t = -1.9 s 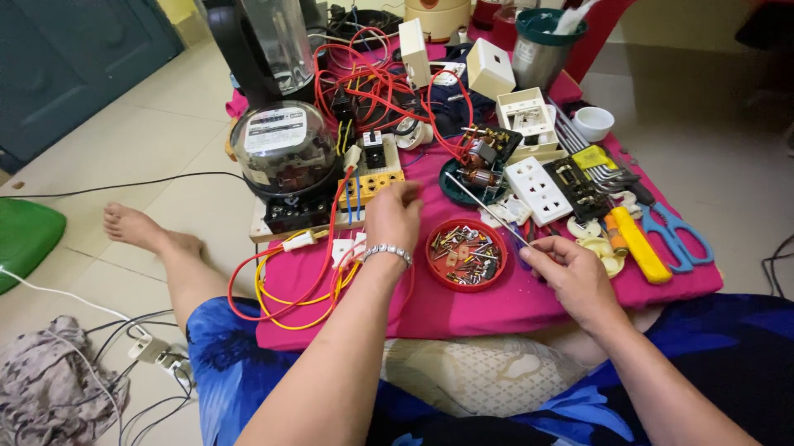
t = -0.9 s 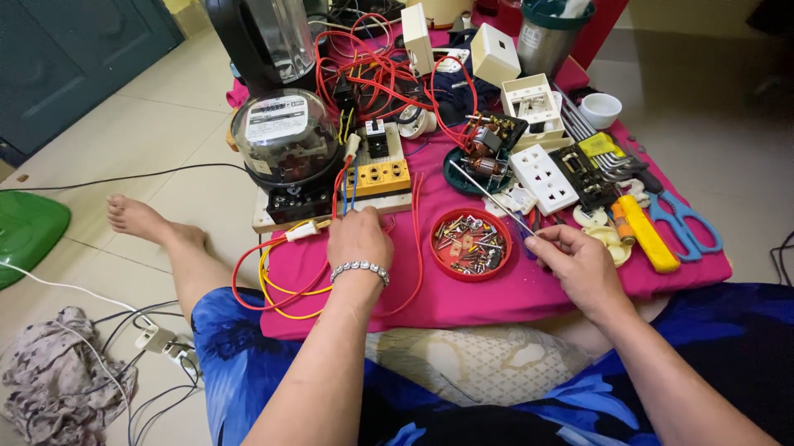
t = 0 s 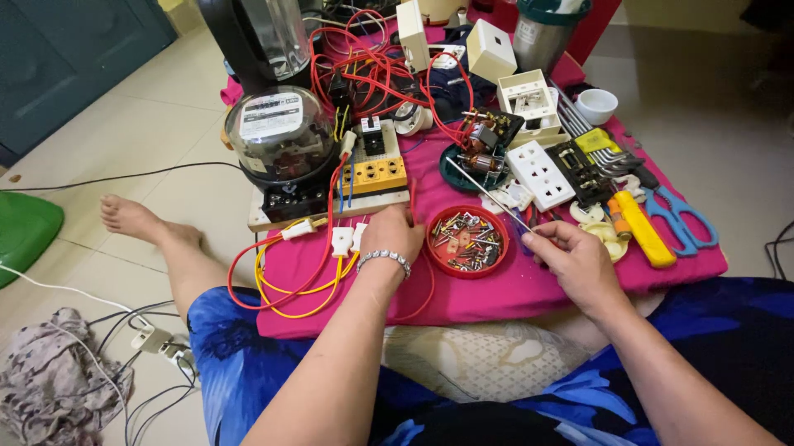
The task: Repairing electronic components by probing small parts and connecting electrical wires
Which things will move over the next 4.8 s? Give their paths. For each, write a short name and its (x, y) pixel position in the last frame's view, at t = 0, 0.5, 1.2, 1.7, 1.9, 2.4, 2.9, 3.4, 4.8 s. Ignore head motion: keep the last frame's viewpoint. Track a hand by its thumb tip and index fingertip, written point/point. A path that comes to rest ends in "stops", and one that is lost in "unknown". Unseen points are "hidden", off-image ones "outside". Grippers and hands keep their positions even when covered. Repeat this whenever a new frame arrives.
long red-handled screwdriver: (512, 214) (511, 218) (512, 218) (512, 216) (514, 214) (513, 216) (512, 215) (506, 245) (489, 261)
white plug with yellow wires: (360, 235) (360, 235) (376, 209) (389, 188) (418, 199) (422, 201) (413, 200) (408, 199) (419, 200)
loose red wire: (431, 269) (417, 253) (360, 239) stops
left hand: (419, 228)/(414, 232) (429, 205)/(417, 162) (362, 228)/(362, 224) (386, 189)/(378, 179) (405, 195)/(411, 195) (406, 190)/(413, 202) (428, 217)/(422, 205) (412, 210)/(403, 200) (418, 215)/(412, 201)
right hand: (526, 239)/(526, 238) (524, 239)/(524, 239) (526, 241)/(526, 240) (526, 239)/(526, 238) (527, 238)/(527, 237) (525, 239)/(525, 239) (527, 239)/(527, 239) (523, 267)/(519, 251) (519, 265)/(489, 265)

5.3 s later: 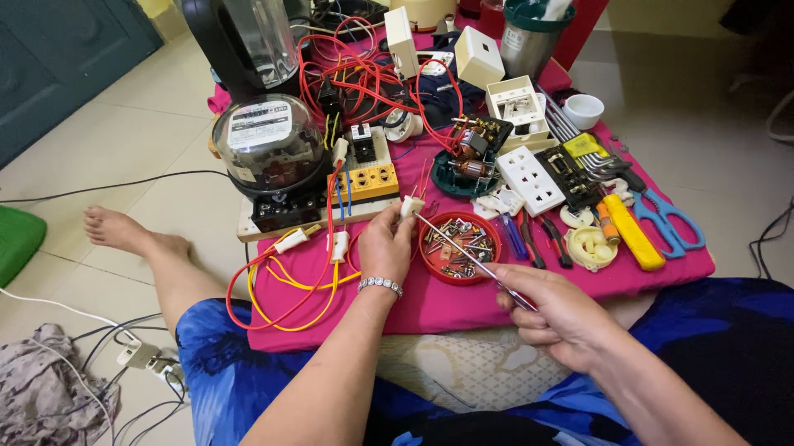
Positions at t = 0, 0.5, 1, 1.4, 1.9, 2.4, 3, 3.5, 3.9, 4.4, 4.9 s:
long red-handled screwdriver: (480, 265) (492, 260) (492, 261) (492, 260) (496, 257) (497, 257) (497, 257) (497, 258) (497, 257) (496, 260) (495, 263)
right hand: (502, 273)/(483, 271) (503, 285)/(496, 259) (517, 273)/(504, 267) (513, 271)/(499, 263) (516, 283)/(510, 260) (517, 277)/(515, 256) (515, 281)/(513, 259) (512, 282)/(515, 257) (515, 277)/(514, 257) (524, 272)/(512, 263) (519, 286)/(516, 264)

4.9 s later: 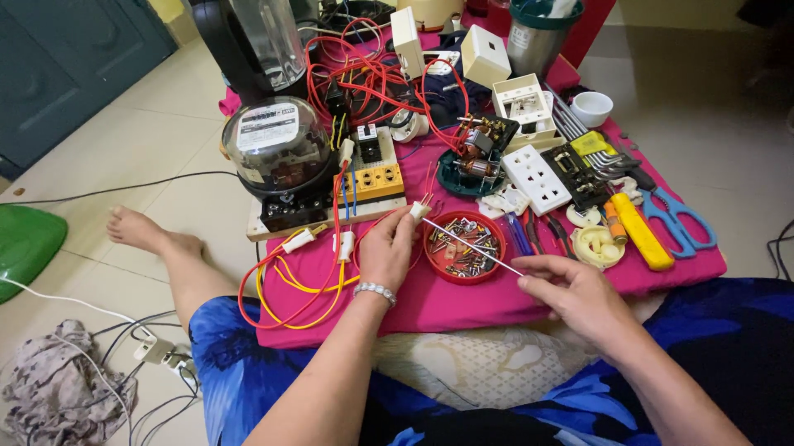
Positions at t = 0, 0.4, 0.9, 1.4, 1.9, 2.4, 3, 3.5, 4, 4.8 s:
long red-handled screwdriver: (501, 263) (505, 263) (525, 260) (532, 266) (514, 263) (513, 260) (508, 267) (510, 267) (514, 273) (525, 271)
white plug with yellow wires: (419, 212) (427, 205) (435, 207) (444, 218) (422, 210) (427, 206) (427, 208) (429, 208) stops
left hand: (409, 221)/(416, 211) (421, 215)/(420, 209) (433, 216)/(429, 198) (441, 229)/(443, 211) (415, 210)/(417, 213) (429, 225)/(421, 209) (428, 226)/(421, 207) (428, 226)/(427, 208) (432, 227)/(435, 207) (428, 225)/(428, 203)
right hand: (525, 286)/(522, 263) (532, 284)/(520, 273) (542, 290)/(538, 267) (547, 291)/(541, 270) (535, 285)/(529, 268) (535, 283)/(529, 268) (541, 267)/(521, 273) (539, 285)/(523, 275) (530, 305)/(521, 279) (551, 293)/(535, 282)

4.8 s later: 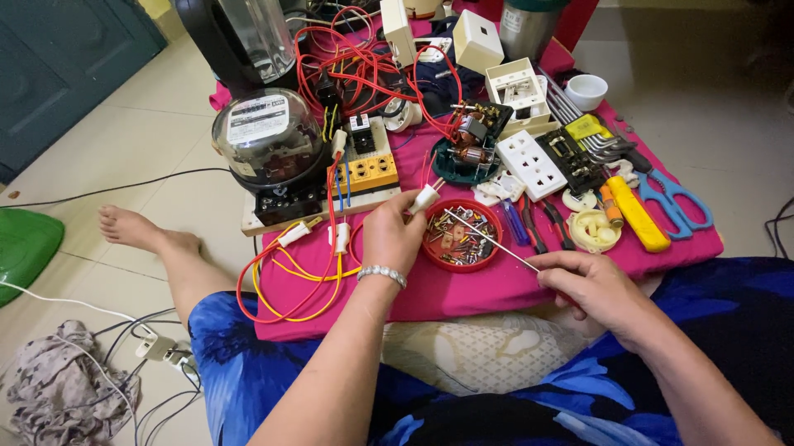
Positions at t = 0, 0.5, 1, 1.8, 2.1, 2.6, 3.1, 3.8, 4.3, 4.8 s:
long red-handled screwdriver: (519, 258) (525, 261) (521, 261) (525, 249) (525, 247) (533, 251) (517, 252) (511, 245) (536, 203) (506, 183)
white plug with yellow wires: (426, 198) (427, 203) (427, 204) (425, 202) (424, 201) (423, 202) (420, 200) (415, 198) (450, 198) (473, 202)
left hand: (420, 216)/(418, 193) (423, 218)/(424, 205) (424, 217)/(422, 208) (421, 216)/(422, 208) (420, 215)/(422, 208) (421, 215)/(421, 208) (427, 217)/(417, 189) (422, 210)/(413, 193) (462, 218)/(449, 189) (467, 226)/(472, 191)
right hand: (545, 278)/(528, 269) (557, 274)/(545, 269) (553, 268)/(545, 268) (558, 262)/(549, 258) (556, 261)/(545, 259) (564, 265)/(554, 261) (544, 261)/(530, 258) (536, 267)/(523, 256) (533, 227)/(529, 231) (474, 196)/(493, 201)

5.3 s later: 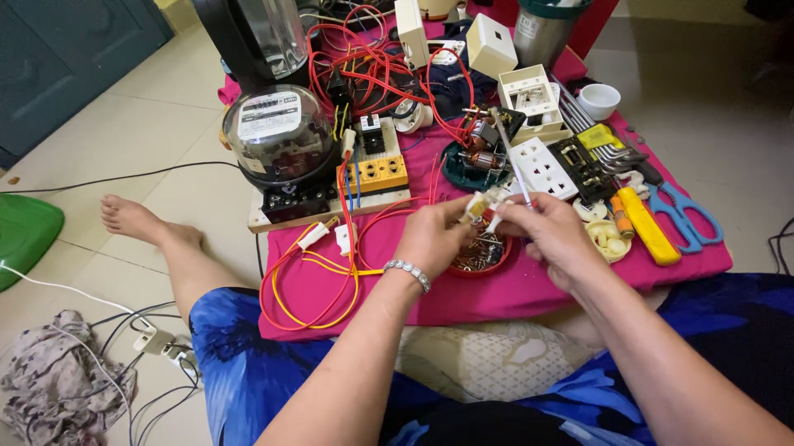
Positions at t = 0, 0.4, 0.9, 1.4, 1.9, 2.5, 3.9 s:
long red-handled screwdriver: (522, 186) (575, 176) (545, 196) (544, 196) (524, 173) (531, 219) (520, 167)
white plug with yellow wires: (476, 207) (433, 199) (416, 204) (422, 203) stops
white plug cover: (498, 218) (549, 219) (544, 230) (544, 230) (544, 230) (544, 230) hidden
left hand: (471, 233)/(473, 202) (437, 202)/(430, 201) (422, 203)/(417, 198) (429, 204)/(424, 196) stops
right hand: (494, 207)/(506, 203) (559, 225)/(561, 205) (543, 220)/(546, 210) (547, 225)/(554, 202) (524, 211)/(529, 190) (563, 205)/(567, 190) (531, 180)/(544, 157)

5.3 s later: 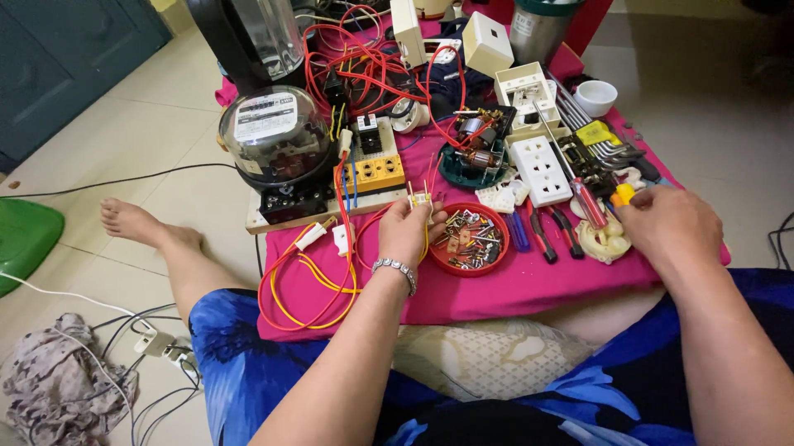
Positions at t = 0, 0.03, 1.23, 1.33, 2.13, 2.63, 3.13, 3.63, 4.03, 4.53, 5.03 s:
white plug with yellow wires: (419, 202) (420, 202) (428, 208) (429, 208) (422, 210) (424, 211) (426, 214) (436, 218) (431, 222) (408, 199) (411, 203)
small orange screwdriver: (618, 201) (618, 201) (512, 245) (493, 248) (460, 244) (458, 246) (457, 249) (455, 249) (451, 251) (488, 247) (475, 253)
left hand: (425, 206)/(428, 199) (425, 206)/(427, 199) (422, 198)/(427, 199) (419, 197)/(426, 198) (401, 181)/(428, 185) (404, 186)/(432, 189) (408, 184)/(430, 195) (429, 192)/(437, 201) (419, 200)/(426, 204) (410, 185)/(419, 190) (425, 196)/(429, 199)
right hand: (623, 205)/(640, 204) (622, 209)/(640, 211) (499, 237)/(496, 239) (487, 244)/(477, 245) (468, 259)/(452, 232) (465, 261)/(452, 237) (465, 262)/(452, 241) (463, 262)/(444, 230) (460, 265)/(436, 226) (498, 261)/(481, 228) (489, 270)/(469, 240)

